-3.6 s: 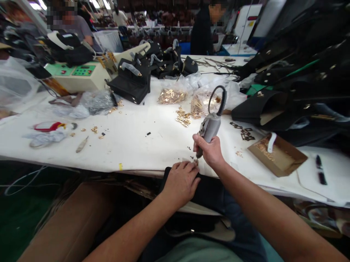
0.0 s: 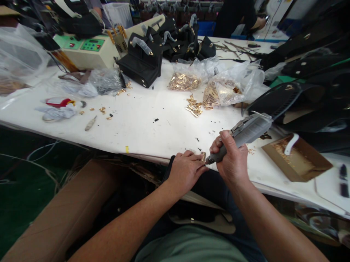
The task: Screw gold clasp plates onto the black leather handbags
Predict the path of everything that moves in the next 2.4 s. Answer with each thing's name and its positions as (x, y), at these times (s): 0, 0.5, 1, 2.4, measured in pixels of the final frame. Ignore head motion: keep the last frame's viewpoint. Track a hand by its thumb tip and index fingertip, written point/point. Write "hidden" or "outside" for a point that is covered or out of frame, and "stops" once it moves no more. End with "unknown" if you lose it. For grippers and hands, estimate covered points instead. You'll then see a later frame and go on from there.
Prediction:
grey electric screwdriver: (241, 135) (241, 135) (237, 133) (235, 132)
left hand: (208, 169)/(207, 165) (209, 171)/(207, 164) (205, 177)/(205, 168) (205, 178)/(204, 170)
right hand: (223, 132)/(224, 139) (225, 132)/(224, 138) (219, 130)/(219, 135) (212, 134)/(211, 140)

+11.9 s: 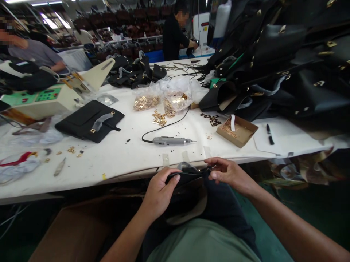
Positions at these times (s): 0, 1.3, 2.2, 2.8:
black leather handbag: (189, 182) (181, 187) (187, 179) (184, 170)
left hand: (178, 176)/(182, 174) (162, 177)/(165, 166) (175, 169)/(180, 163) (176, 167)/(177, 163)
right hand: (209, 172)/(204, 164) (193, 180)/(192, 183) (193, 136)/(194, 138) (162, 122)/(162, 123)

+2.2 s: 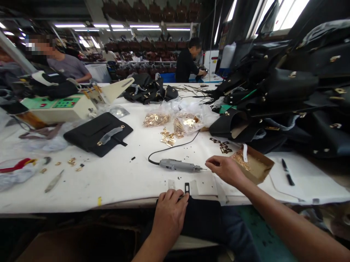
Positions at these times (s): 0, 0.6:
black leather handbag: (197, 220) (194, 206)
right hand: (206, 164)/(205, 167) (171, 143)/(170, 143)

